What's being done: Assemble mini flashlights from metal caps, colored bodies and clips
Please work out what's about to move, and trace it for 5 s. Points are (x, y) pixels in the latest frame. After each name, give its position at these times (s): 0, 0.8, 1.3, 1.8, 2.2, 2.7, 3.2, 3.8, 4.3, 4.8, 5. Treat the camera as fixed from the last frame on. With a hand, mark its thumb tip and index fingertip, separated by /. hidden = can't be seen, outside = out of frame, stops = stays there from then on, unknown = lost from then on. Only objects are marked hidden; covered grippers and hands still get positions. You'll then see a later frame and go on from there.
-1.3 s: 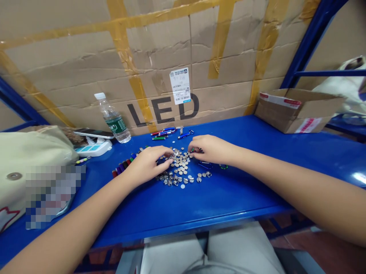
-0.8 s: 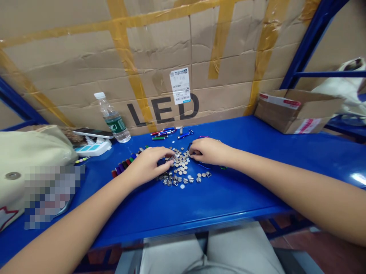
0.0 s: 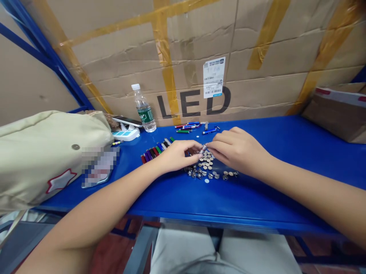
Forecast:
silver flashlight body: (202, 150) (200, 150) (200, 151) (200, 152) (201, 153) (201, 154) (206, 152) (207, 147) (206, 152) (199, 141) (198, 141)
metal end cap with ring: hidden hidden hidden hidden hidden (212, 145) (211, 152) (211, 147) (211, 152) (204, 139) (202, 140)
left hand: (202, 156)/(205, 152) (202, 154)/(204, 151) (202, 155)/(205, 151) (197, 152)/(199, 148) (195, 152)/(199, 149) (201, 157)/(205, 153) (203, 154)/(208, 153) (203, 150)/(207, 150) (204, 154)/(209, 153) (199, 143)/(200, 141) (198, 143)/(198, 142)
right hand: (211, 148)/(209, 148) (213, 150)/(207, 149) (212, 152)/(207, 150) (211, 157)/(211, 157) (208, 170)/(207, 171) (212, 144)/(212, 146) (213, 153)/(219, 160) (212, 147)/(218, 155) (212, 153)/(218, 161) (233, 135)/(234, 138) (239, 135)/(237, 136)

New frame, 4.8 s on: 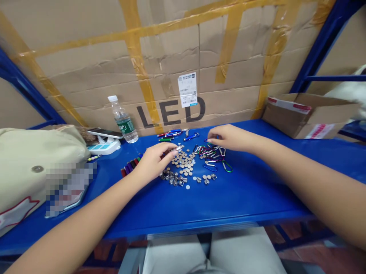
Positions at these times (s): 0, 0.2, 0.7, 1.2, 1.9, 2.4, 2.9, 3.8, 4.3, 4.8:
silver flashlight body: (178, 149) (177, 149) (181, 154) (174, 148) (180, 165) (180, 161) (176, 158) (178, 159) (174, 155) (175, 156)
purple carabiner clip: (209, 141) (209, 141) (211, 142) (200, 144) (190, 161) (188, 157) (186, 152) (188, 152) (215, 135) (214, 135)
silver carabiner clip: (223, 144) (223, 144) (223, 144) (223, 144) (223, 144) (223, 144) (223, 144) (223, 144) (223, 144) (215, 143)
metal end cap with ring: (182, 147) (181, 148) (185, 153) (179, 145) (183, 155) (187, 162) (183, 156) (185, 156) (181, 152) (181, 154)
left hand: (178, 152)/(179, 149) (177, 152)/(178, 150) (181, 157)/(182, 155) (177, 151)/(177, 149) (179, 161)/(184, 161) (183, 164)/(182, 150) (181, 160)/(179, 160) (182, 160)/(178, 161) (179, 156)/(176, 157) (180, 157)/(177, 159)
right hand: (208, 141)/(210, 143) (215, 140)/(213, 141) (212, 141)/(212, 142) (201, 144)/(201, 144) (190, 164)/(196, 172) (189, 164)/(191, 164) (189, 156)/(193, 161) (190, 155)/(193, 160) (219, 137)/(220, 135) unknown

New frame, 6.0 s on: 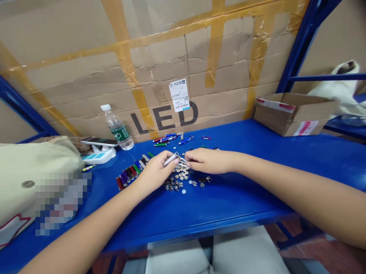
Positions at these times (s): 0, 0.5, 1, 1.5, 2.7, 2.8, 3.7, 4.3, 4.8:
green flashlight body: (151, 155) (151, 155) (151, 155) hidden (154, 157) (153, 157) (174, 159) stops
silver carabiner clip: (183, 161) (181, 163) (183, 155) (182, 155) (171, 142) stops
left hand: (179, 160)/(175, 164) (179, 160)/(172, 169) (178, 163)/(178, 165) (177, 160)/(174, 161) (153, 153)/(156, 153) (152, 156)/(156, 157) (175, 163)/(177, 159) (176, 162)/(178, 157) (176, 161)/(178, 155)
right hand: (187, 164)/(194, 167) (182, 165)/(186, 161) (185, 157)/(192, 163) (184, 158)/(191, 164) (201, 151)/(204, 153) (200, 156)/(201, 157) (183, 157)/(183, 157) (181, 157)/(182, 158) (185, 151)/(181, 147)

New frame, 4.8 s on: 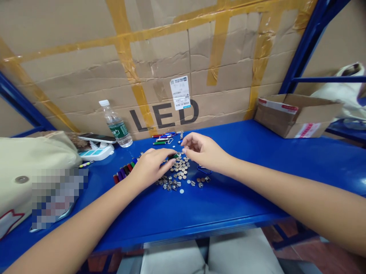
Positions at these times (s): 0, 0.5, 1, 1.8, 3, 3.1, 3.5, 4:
green flashlight body: (173, 156) (169, 153) (167, 151) (170, 155) (172, 156) (172, 156) (175, 158) (172, 156)
left hand: (174, 160)/(177, 154) (171, 157)/(173, 150) (168, 154)/(170, 149) (171, 158)/(172, 153) (173, 160)/(174, 155) (173, 160)/(174, 155) (176, 162)/(178, 159) (174, 160)/(174, 156)
right hand: (184, 150)/(180, 146) (185, 158)/(176, 153) (184, 165)/(171, 152) (183, 162)/(182, 161) (189, 167)/(187, 168) (188, 165)/(186, 165) (182, 158)/(180, 155) (193, 182)/(192, 179)

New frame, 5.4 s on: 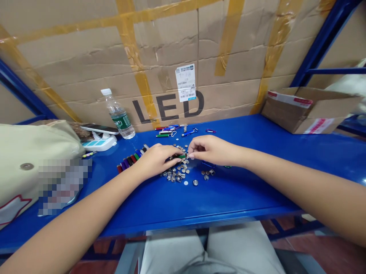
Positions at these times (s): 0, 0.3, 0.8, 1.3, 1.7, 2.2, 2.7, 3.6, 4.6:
green flashlight body: (182, 156) (183, 157) (180, 155) (180, 154) (180, 151) (179, 151) (184, 159) (176, 151) (180, 144)
metal end cap with ring: hidden hidden hidden (190, 152) (186, 146) (189, 148) (191, 160) (184, 150) (187, 143)
left hand: (180, 160)/(184, 155) (182, 160)/(185, 156) (179, 158)/(183, 152) (180, 158)/(185, 152) (180, 155)/(182, 151) (180, 153)/(183, 150) (182, 161)/(189, 157) (174, 139)/(176, 153) (177, 144)/(176, 146)
right hand: (190, 156)/(190, 157) (188, 152)/(188, 150) (195, 182)/(194, 183) (195, 151)/(189, 155) (187, 144)/(186, 145) (191, 150)/(194, 153) (191, 163)/(197, 168) (187, 150)/(195, 160) (231, 164)/(223, 159)

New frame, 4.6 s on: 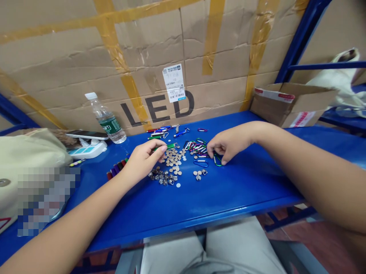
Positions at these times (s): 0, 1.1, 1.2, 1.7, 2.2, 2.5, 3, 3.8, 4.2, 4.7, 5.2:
green flashlight body: (170, 146) (168, 160) (170, 160) (162, 151) (166, 153) (166, 155) (172, 156) (175, 150) (183, 131) hidden hidden
green carabiner clip: (217, 160) (187, 167) (188, 165) (177, 153) (177, 152) (178, 156) (178, 149) (183, 143) (194, 129) hidden hidden
metal end cap with ring: (177, 145) (179, 158) (181, 158) (170, 146) (174, 146) (174, 147) (179, 152) (182, 146) hidden hidden hidden
left hand: (167, 147)/(166, 149) (177, 163)/(174, 166) (176, 164)/(175, 167) (171, 152)/(165, 160) (173, 154)/(167, 160) (174, 155)/(167, 163) (178, 158)/(175, 164) (178, 151)/(170, 155) (188, 131)/(180, 137) (158, 118)/(153, 120) (146, 167)/(140, 168)
right hand: (222, 163)/(215, 159) (177, 169)/(175, 156) (177, 168)/(174, 155) (180, 160)/(183, 156) (178, 157)/(184, 158) (180, 162)/(182, 156) (180, 152)/(187, 157) (183, 146)/(191, 154) (194, 134)/(203, 142) (197, 133)/(197, 137) (192, 145)/(194, 148)

